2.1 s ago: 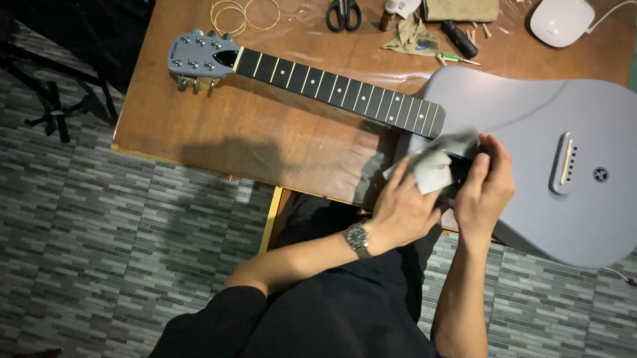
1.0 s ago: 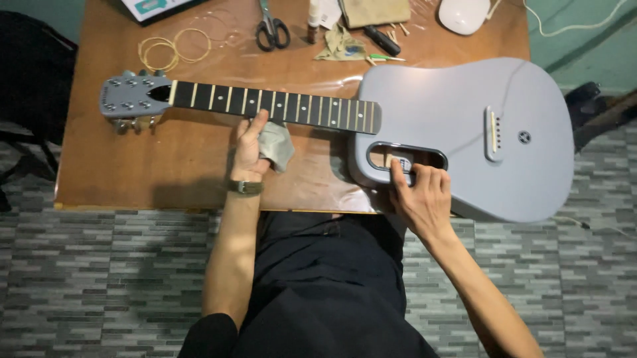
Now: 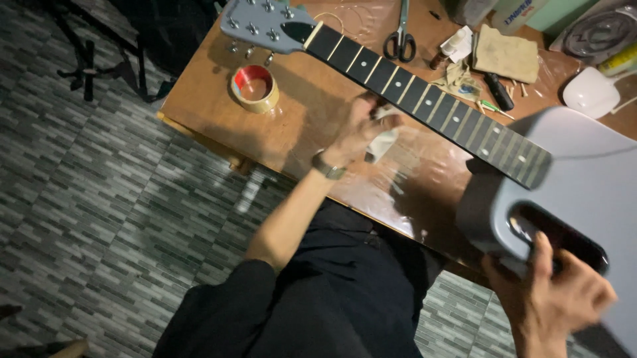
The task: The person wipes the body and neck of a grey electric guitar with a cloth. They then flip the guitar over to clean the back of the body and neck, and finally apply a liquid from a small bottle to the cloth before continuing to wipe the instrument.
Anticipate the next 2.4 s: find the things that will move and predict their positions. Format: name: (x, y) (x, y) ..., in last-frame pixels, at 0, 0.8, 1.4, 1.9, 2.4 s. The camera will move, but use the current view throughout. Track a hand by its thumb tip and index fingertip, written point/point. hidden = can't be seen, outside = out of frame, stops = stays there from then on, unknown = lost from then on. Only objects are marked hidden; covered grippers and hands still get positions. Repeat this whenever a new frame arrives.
grey guitar: (567, 189) (592, 219) (536, 249) (545, 219) (517, 202)
grey-green wiping cloth: (382, 139) (295, 120) (432, 202) (410, 173) (394, 168)
left hand: (399, 118)/(392, 121) (324, 111)/(296, 84) (466, 196)/(488, 172) (422, 120)/(415, 138) (399, 109)/(391, 100)
right hand: (490, 248)/(544, 235) (538, 314)/(596, 288) unknown

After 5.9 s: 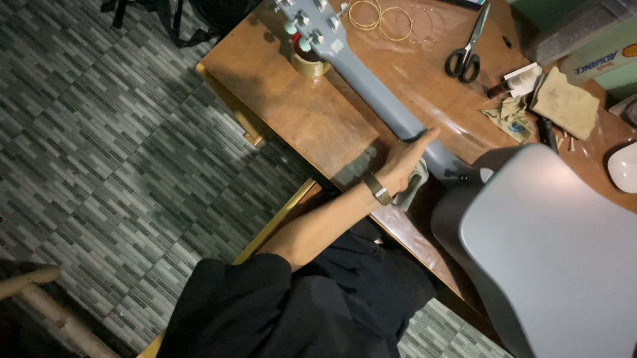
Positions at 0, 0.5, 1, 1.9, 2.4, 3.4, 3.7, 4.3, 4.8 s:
grey guitar: (518, 219) (505, 205) (497, 201) (490, 204) (508, 199) (531, 208) (513, 199) (491, 195) (505, 207)
grey-green wiping cloth: (413, 184) (402, 174) (404, 171) (394, 193) (589, 308) (501, 167) outside (615, 272) (389, 176)
left hand: (442, 127)/(416, 135) (429, 114)/(401, 129) (427, 115)/(409, 129) (409, 160)/(403, 163) (407, 170)/(406, 158) (443, 145)/(455, 159) (444, 145)/(439, 153) (429, 148)/(423, 155) (376, 147)/(373, 144)

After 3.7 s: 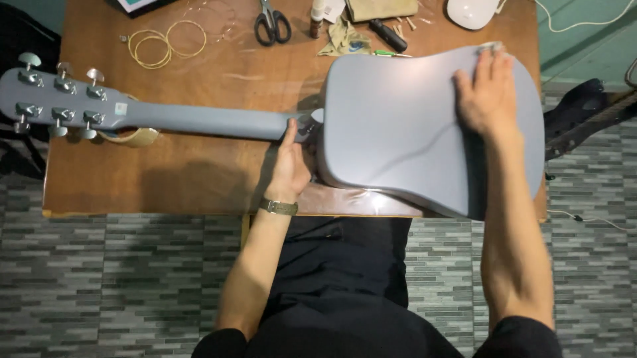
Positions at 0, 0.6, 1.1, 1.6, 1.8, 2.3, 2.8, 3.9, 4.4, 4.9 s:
grey-green wiping cloth: (489, 49) (499, 115) (279, 177) (284, 179) stops
small brown spray bottle with white nozzle: (317, 20) (317, 20) (317, 20) (319, 6) outside (393, 191) (378, 208) (461, 213) (477, 211) (463, 204)
small clear plastic bottle cap: hidden hidden hidden hidden hidden (395, 183) (371, 202) (320, 176) (259, 102) (265, 91)
left hand: (293, 120)/(309, 121) (293, 125)/(302, 129) (244, 164)/(240, 162) (329, 6)/outside outside (392, 196)/(403, 179) (375, 210)/(381, 203) (325, 181)/(324, 168) (270, 105)/(264, 91) (261, 78)/(264, 71)
right hand: (449, 78)/(470, 55) (473, 138)/(492, 120) (289, 193)/(276, 181) (319, 221)/(312, 206) (344, 213)/(342, 199) (382, 192)/(427, 167) (377, 208)/(402, 195) (452, 211)/(463, 211) (493, 206)/(513, 183) (483, 197)/(489, 162)

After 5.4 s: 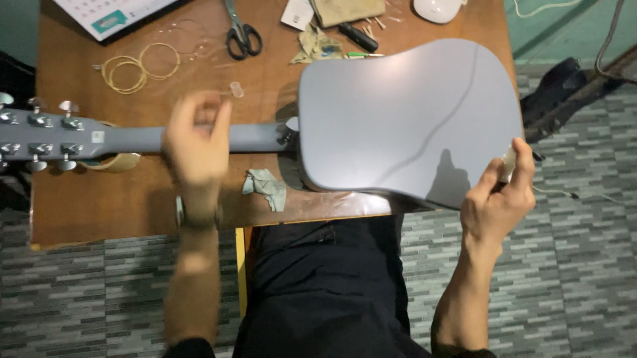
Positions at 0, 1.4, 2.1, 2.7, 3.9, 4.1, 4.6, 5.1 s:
small brown spray bottle with white nozzle: (508, 169) (394, 105) (528, 164) (451, 166) (533, 186) (528, 125) (515, 145) (270, 176)
left hand: (231, 104)/(221, 103) (257, 204)/(256, 202) (266, 207)/(266, 204) (269, 207)/(268, 205) (283, 207)/(283, 205) (286, 207)/(285, 205) (277, 206)/(277, 204) (226, 208)/(224, 201)
right hand: (502, 162)/(520, 140) (385, 109)/(382, 88) (516, 161)/(523, 145) (444, 167)/(444, 143) (525, 175)/(531, 162) (520, 121)/(526, 102) (503, 139)/(510, 120) (267, 181)/(273, 150)

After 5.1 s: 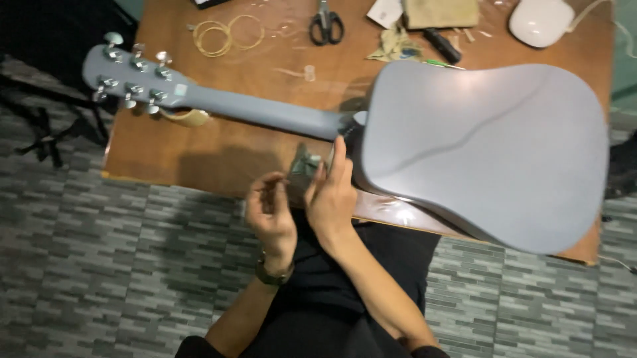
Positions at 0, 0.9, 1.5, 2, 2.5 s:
small brown spray bottle with white nozzle: (329, 162) (213, 108) (266, 177) (299, 30) (301, 35)
left hand: (280, 183)/(280, 174) (222, 187)/(219, 181) (273, 172)/(270, 169) (305, 30)/(293, 33) (299, 53)/(286, 49)
right hand: (324, 167)/(339, 138) (213, 120)/(203, 91) (276, 194)/(289, 155) (320, 228)/(329, 202) (331, 222)/(334, 204)

